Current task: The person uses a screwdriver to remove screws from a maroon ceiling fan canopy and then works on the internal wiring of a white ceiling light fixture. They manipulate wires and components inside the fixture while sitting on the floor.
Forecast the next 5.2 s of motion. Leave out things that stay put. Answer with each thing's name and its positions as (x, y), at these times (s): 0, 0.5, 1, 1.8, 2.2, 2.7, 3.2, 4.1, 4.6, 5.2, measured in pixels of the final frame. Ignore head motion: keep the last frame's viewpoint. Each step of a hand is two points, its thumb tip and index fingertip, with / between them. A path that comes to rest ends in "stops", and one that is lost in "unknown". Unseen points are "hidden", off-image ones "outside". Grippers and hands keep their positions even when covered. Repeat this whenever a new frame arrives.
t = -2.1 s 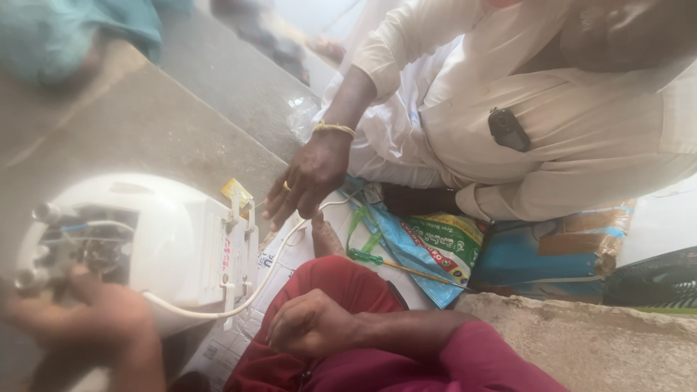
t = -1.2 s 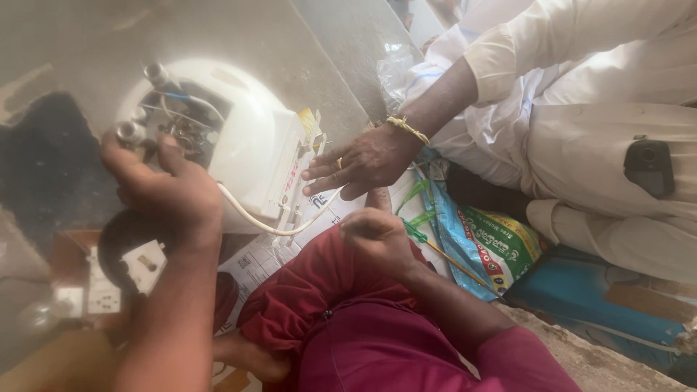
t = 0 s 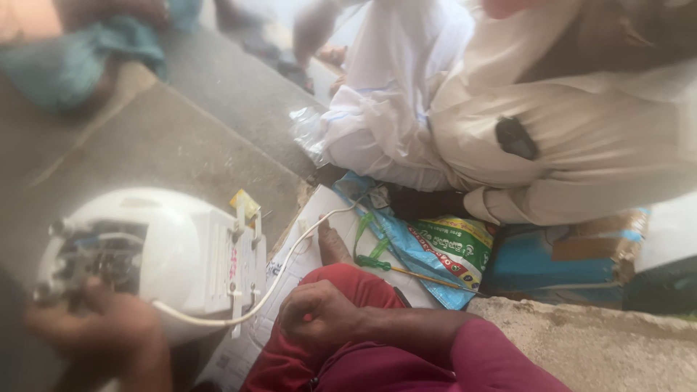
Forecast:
white round fixture housing: (147, 259) (131, 260) (154, 248) (141, 255) (151, 257) (170, 253) (187, 259) (201, 266) (194, 279) (223, 263)
left hand: (80, 282)/(45, 289) (71, 281)/(31, 287) (105, 267)/(70, 271) (86, 262)/(62, 269) (114, 259)/(92, 261) (131, 263)/(114, 257) (182, 272)/(165, 265) (196, 294)/(180, 287) (212, 310)/(197, 298) (233, 309)/(212, 292)
right hand: (288, 330)/(294, 332) (277, 309)/(276, 307) (290, 311)/(287, 300) (299, 280)/(299, 263) (291, 290)/(292, 274) (301, 263)/(300, 251) (368, 196)/(371, 189) (354, 224)/(356, 217) (330, 245)/(335, 213) (325, 267)/(327, 261)

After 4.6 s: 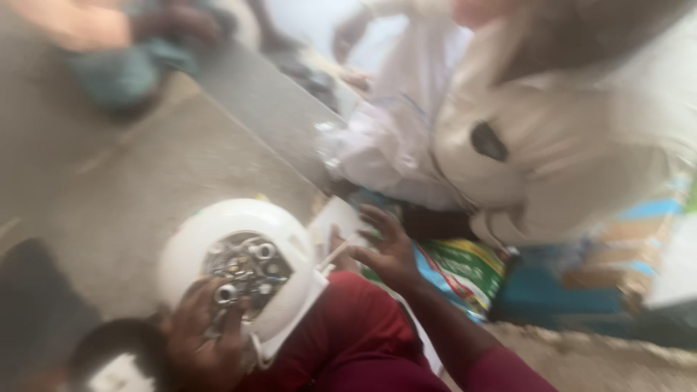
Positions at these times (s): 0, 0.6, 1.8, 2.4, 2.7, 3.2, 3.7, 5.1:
white round fixture housing: (237, 270) (261, 260) stops
white plastic cover plate: (120, 376) (120, 376) outside outside outside outside outside hidden
thin metal bracket strip: hidden hidden (147, 378) (194, 385) (224, 390) outside (306, 390) (396, 255)
left hand: (251, 300)/(240, 287) (268, 304)/(250, 285) outside outside (233, 364)/(229, 344) (210, 346)/(205, 328) (221, 348)/(214, 329) (269, 342)/(255, 327)
right hand: (363, 252)/(369, 222) (357, 272)/(359, 266) (354, 265)/(352, 249) (295, 383)/(269, 361) outside/(257, 381) (321, 386)/(298, 376) outside/(314, 384) (401, 237)/(396, 240)

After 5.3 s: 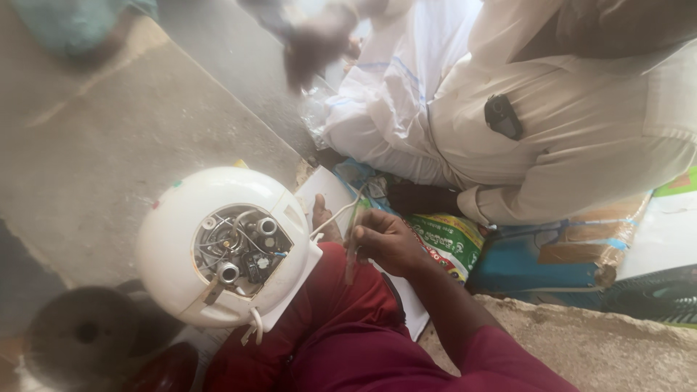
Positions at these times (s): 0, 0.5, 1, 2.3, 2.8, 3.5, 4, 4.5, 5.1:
white round fixture housing: (225, 246) (225, 246) (225, 246) (212, 217) (216, 213) (229, 231) (206, 224) (208, 224) (214, 226)
white plastic cover plate: hidden (145, 382) (176, 259) (186, 282) (187, 279) (195, 288) (170, 288) (170, 282) (130, 290)
thin metal bracket strip: (353, 242) (316, 225) (273, 205) (260, 234) (259, 237) (259, 252) (242, 255) (234, 257) (257, 255)
left hand: (221, 323)/(204, 313) (185, 379)/(157, 376) (208, 259)/(138, 250) (219, 282)/(147, 270) (221, 279)/(146, 268) (221, 284)/(151, 262) (218, 291)/(153, 268) (219, 283)/(150, 271) (202, 283)/(157, 265)
right hand: (361, 228)/(354, 230) (402, 252)/(386, 228) (265, 222)/(257, 210) (241, 244)/(244, 234) (242, 242)/(248, 232) (246, 246)/(245, 235) (241, 245)/(238, 245) (235, 249)/(236, 249) (236, 257)/(238, 248)

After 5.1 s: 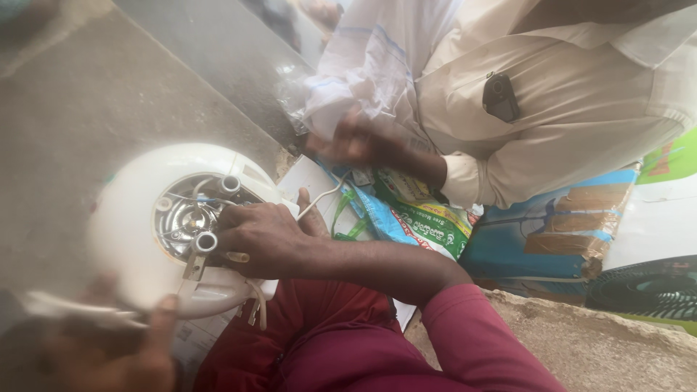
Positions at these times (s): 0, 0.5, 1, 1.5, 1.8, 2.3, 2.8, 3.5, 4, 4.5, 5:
white round fixture housing: (185, 226) (200, 218) (197, 219) (195, 220) (195, 224) (200, 219) (197, 221) (201, 221) (194, 214) (181, 242) (199, 220)
white plastic cover plate: (87, 311) (159, 214) (166, 205) (161, 209) (161, 207) (167, 203) (164, 207) (180, 196) (159, 196) (162, 223) (161, 205)
thin metal bracket strip: (235, 257) (245, 259) (256, 267) (260, 276) (258, 274) (260, 269) (257, 267) (278, 261) (255, 255) (272, 286) (255, 264)
left hand: (174, 296)/(119, 279) (195, 229)/(117, 189) (191, 220)/(136, 190) (198, 221)/(123, 188) (197, 221)/(125, 193) (200, 218)/(127, 191) (199, 220)/(125, 194) (207, 203)/(145, 186) (196, 209)/(125, 188) (189, 235)/(120, 215) (199, 214)/(128, 188)
right hand: (212, 262)/(214, 251) (217, 261)/(217, 247) (229, 267)/(237, 256) (236, 270)/(239, 258) (238, 268)/(240, 259) (238, 262)/(237, 251) (233, 264)/(238, 253) (249, 258)/(234, 247) (234, 251)/(236, 240) (243, 281)/(232, 274) (233, 256)/(234, 250)

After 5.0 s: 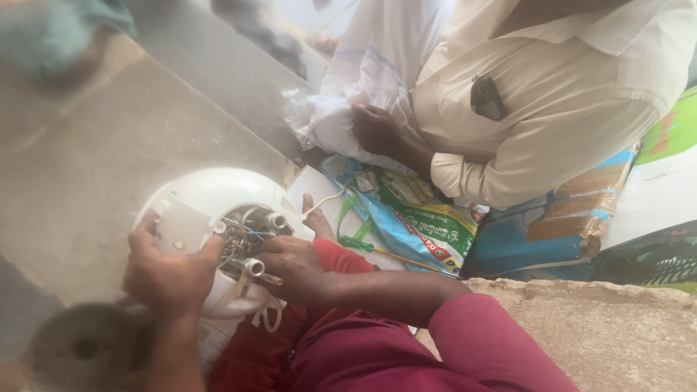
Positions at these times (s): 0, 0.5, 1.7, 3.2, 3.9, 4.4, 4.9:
white round fixture housing: (218, 240) (218, 236) (222, 248) (202, 235) (211, 230) (217, 225) (216, 241)
right hand: (250, 272)/(250, 266) (252, 274)/(252, 266) (255, 279)/(255, 273) (285, 269)/(273, 260) (265, 270)/(263, 257) (266, 268)/(262, 256) (257, 277)/(254, 263)

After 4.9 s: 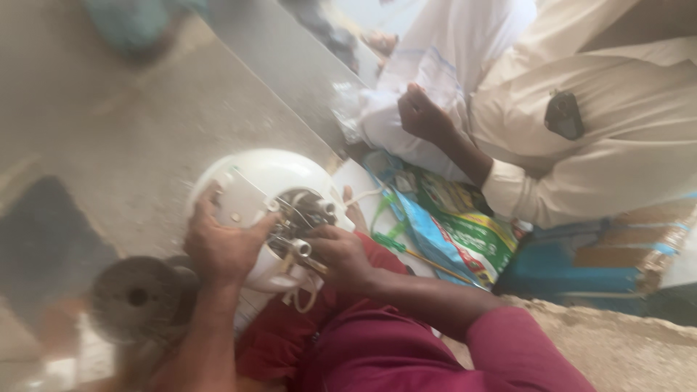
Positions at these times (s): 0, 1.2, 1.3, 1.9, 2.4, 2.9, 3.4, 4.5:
white plastic cover plate: (240, 199) (380, 236) (384, 236) (335, 269) (332, 271) (328, 269) (326, 263) (328, 262)
thin metal bracket strip: (314, 265) (335, 265) stops
left hand: (272, 216)/(213, 184) (316, 303)/(307, 285) (309, 295)/(301, 276) (318, 280)/(321, 258) (311, 279)/(312, 262) (316, 281)/(312, 262) (290, 286)/(301, 264) (278, 272)/(266, 245)
right hand: (298, 259)/(297, 245) (402, 231)/(394, 201) (408, 225)/(400, 194) (359, 255)/(345, 217) (352, 256)/(339, 219) (351, 256)/(337, 219) (346, 250)/(338, 214) (348, 249)/(340, 227)

